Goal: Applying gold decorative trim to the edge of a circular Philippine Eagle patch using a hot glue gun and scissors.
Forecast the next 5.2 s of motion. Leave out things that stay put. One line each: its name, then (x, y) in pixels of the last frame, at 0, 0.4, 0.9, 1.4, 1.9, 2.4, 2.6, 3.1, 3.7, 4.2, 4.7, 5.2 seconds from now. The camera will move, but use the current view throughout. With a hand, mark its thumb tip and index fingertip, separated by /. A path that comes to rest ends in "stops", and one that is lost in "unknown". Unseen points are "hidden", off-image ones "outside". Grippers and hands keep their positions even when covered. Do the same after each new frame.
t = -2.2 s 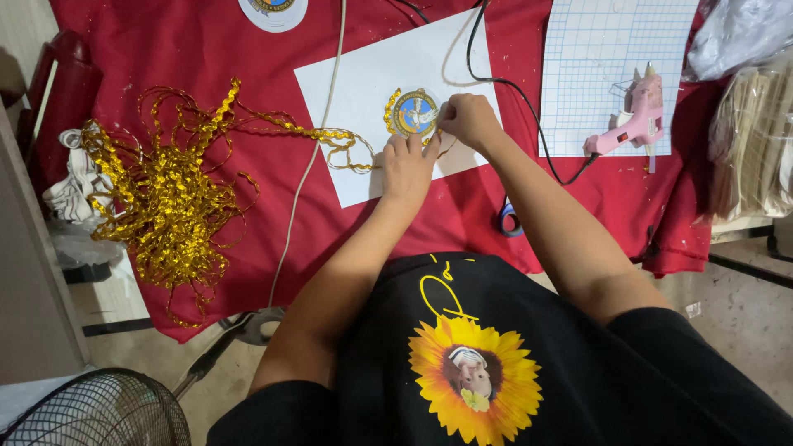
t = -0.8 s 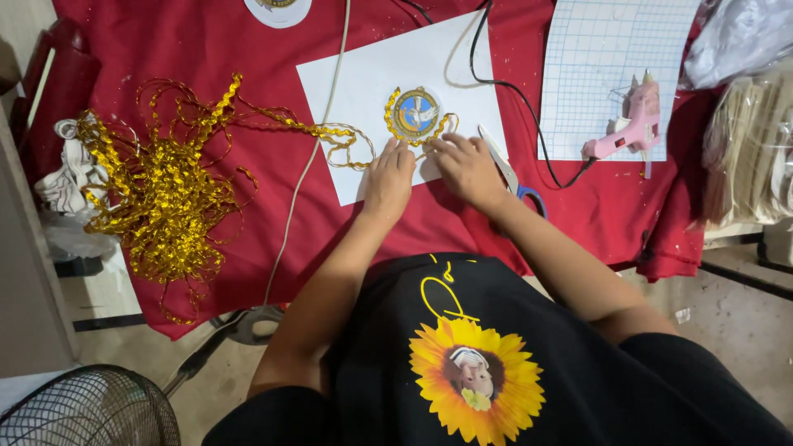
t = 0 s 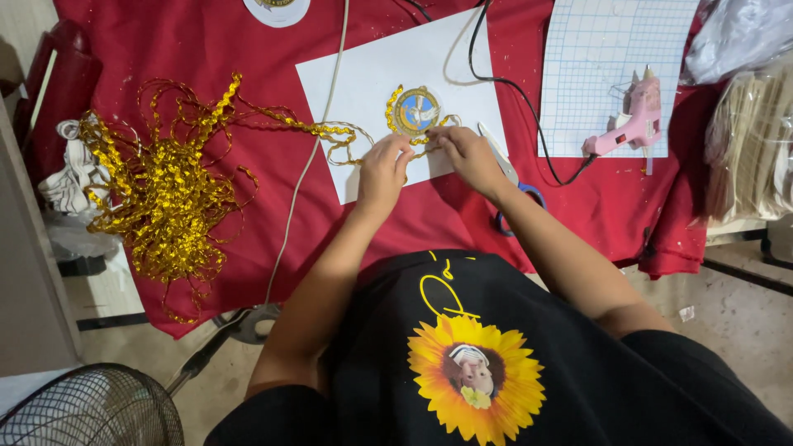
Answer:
pink hot glue gun: (636, 119) (636, 119) (636, 119) (636, 119) (636, 119) (646, 96) (644, 94) (640, 84) (459, 130) (443, 124) stops
left hand: (411, 151)/(405, 148) (419, 149)/(432, 149) (443, 161)/(452, 148) (394, 108)/(383, 94) (399, 95)/(392, 85) (417, 84)/(411, 63) (442, 145)/(412, 126) (396, 150)/(396, 126) (394, 131)/(389, 127) stops
right hand: (442, 140)/(433, 133) (465, 141)/(460, 142) (463, 146)/(462, 143) (548, 128)/(545, 147) (635, 142)/(631, 154) (619, 125)/(644, 125) (633, 132)/(662, 121) (622, 113)/(616, 103) (461, 145)/(457, 147) (444, 136)/(448, 148) (441, 133)/(447, 140) (440, 133)/(446, 140)

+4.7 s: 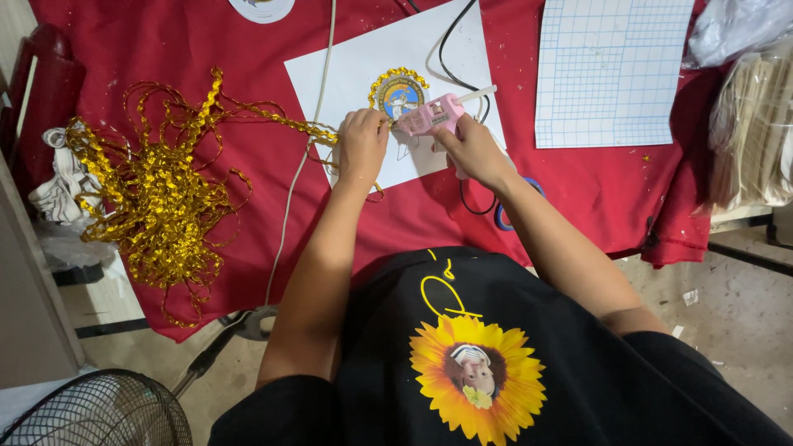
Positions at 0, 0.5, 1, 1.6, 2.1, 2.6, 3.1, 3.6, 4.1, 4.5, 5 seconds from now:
pink hot glue gun: (435, 118) (434, 117) (437, 118) (442, 119) (448, 119) (451, 118) (453, 118) (455, 117) (456, 122) (600, 115) (594, 115)
left hand: (386, 124)/(383, 119) (386, 125)/(383, 118) (387, 125)/(384, 120) (387, 127)/(384, 121) (388, 127)/(384, 120) (387, 126)/(384, 121) (387, 127)/(385, 121) (388, 127)/(384, 122) (388, 128)/(384, 122) (386, 126)/(381, 118) (394, 143)/(386, 140)
right hand: (436, 128)/(443, 135) (435, 129)/(442, 136) (439, 129)/(445, 138) (443, 130)/(447, 138) (450, 129)/(451, 135) (454, 128)/(455, 137) (456, 128)/(458, 138) (457, 128)/(460, 136) (455, 139)/(472, 133) (613, 117)/(591, 118) (482, 147)/(478, 148)

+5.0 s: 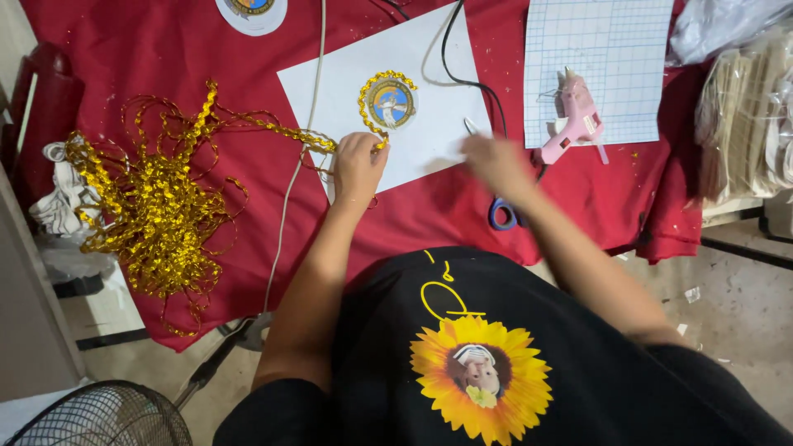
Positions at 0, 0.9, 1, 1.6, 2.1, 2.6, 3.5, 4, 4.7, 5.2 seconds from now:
left hand: (387, 148)/(378, 145) (379, 144)/(380, 131) (379, 145)/(381, 132) (379, 147)/(385, 132) (381, 150)/(393, 131) (381, 150)/(393, 129) (387, 149)/(401, 127) stops
right hand: (473, 150)/(469, 151) (403, 145)/(406, 144) (405, 141)/(409, 140) (407, 132)/(415, 135) (407, 132)/(416, 137) (413, 135)/(418, 133) (418, 132)/(422, 127) (419, 123)/(425, 120) stops

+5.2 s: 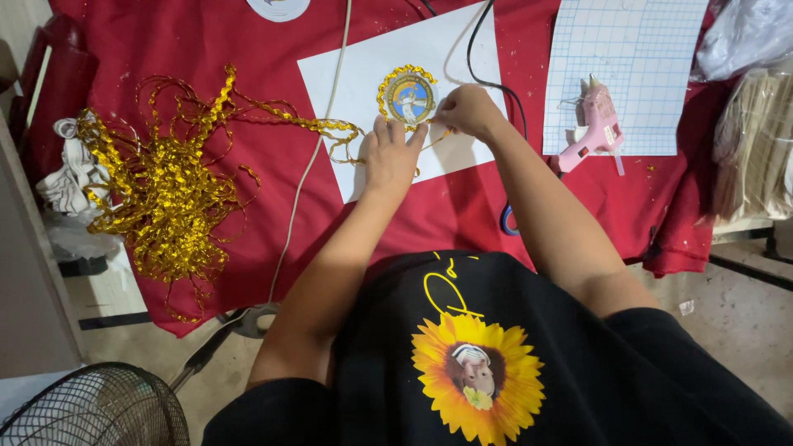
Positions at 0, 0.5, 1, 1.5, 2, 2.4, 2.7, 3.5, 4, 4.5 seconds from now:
left hand: (408, 149)/(423, 124) (409, 152)/(422, 125) (402, 143)/(422, 118) (395, 133)/(387, 133) (405, 162)/(404, 157) (401, 138)/(400, 140) (380, 131)/(374, 125) (390, 153)/(391, 133) (399, 136)/(405, 118) (430, 144)/(430, 107)
right hand: (437, 119)/(443, 122) (435, 116)/(445, 116) (442, 142)/(432, 117) (437, 149)/(428, 128) (439, 152)/(428, 129) (441, 151)/(432, 133) (440, 149)/(432, 133) (415, 126)/(413, 120) (444, 131)/(441, 123) (451, 112)/(444, 111)

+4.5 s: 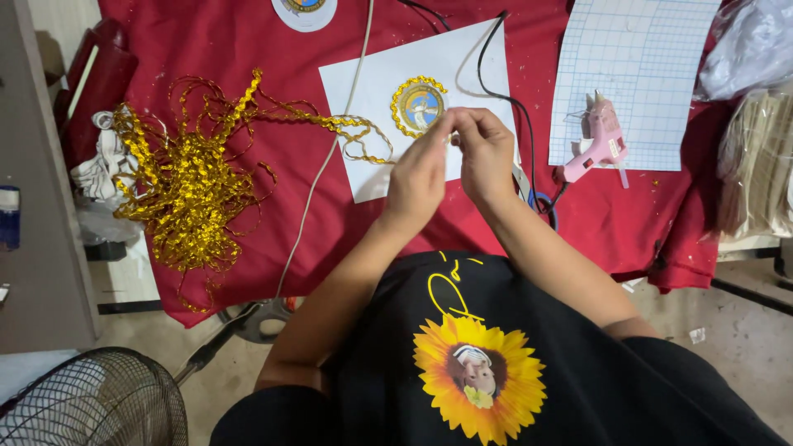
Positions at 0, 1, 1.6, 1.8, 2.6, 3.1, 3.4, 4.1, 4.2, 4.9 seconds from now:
round eagle patch: (420, 105) (417, 106) (419, 104) (420, 107) (429, 105) (429, 105) (429, 105) (435, 109) (438, 107) (450, 111)
left hand: (439, 145)/(440, 109) (398, 145)/(401, 139) (407, 157)/(408, 140) (406, 157)/(409, 142) (422, 150)/(416, 142) (440, 151)/(449, 141) (471, 169)/(468, 141) (419, 140)/(411, 131) (425, 138)/(424, 131) (419, 125)/(422, 122)
right hand: (460, 117)/(453, 115) (432, 155)/(417, 135) (423, 157)/(416, 133) (428, 157)/(419, 133) (484, 141)/(484, 152) (458, 145)/(458, 135) (475, 136)/(478, 134) (473, 101)/(468, 98) (471, 104)/(467, 104) (462, 126)/(457, 120)

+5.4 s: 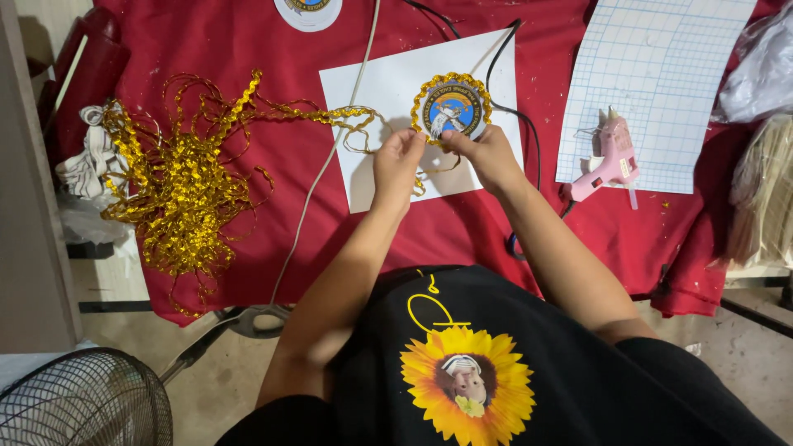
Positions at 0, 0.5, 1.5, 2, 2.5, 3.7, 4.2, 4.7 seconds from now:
round eagle patch: (451, 111) (458, 106) (420, 106) (422, 108) (435, 113) (438, 120) (434, 124) (431, 123)
pink hot glue gun: (615, 156) (615, 156) (615, 156) (615, 156) (615, 156) (665, 76) (644, 127) (474, 154)
left hand: (420, 135)/(423, 136) (412, 132)/(409, 130) (413, 143)/(408, 136) (410, 146)/(407, 138) (422, 154)/(420, 144) (424, 153)/(423, 146) (420, 151)/(418, 143) (416, 146)/(414, 138)
right hand: (445, 136)/(442, 136) (450, 131)/(446, 132) (433, 165)/(427, 149) (426, 169)/(427, 161) (702, 185)/(703, 178) (650, 111)/(672, 102) (624, 154)/(623, 133) (477, 174)/(479, 170)

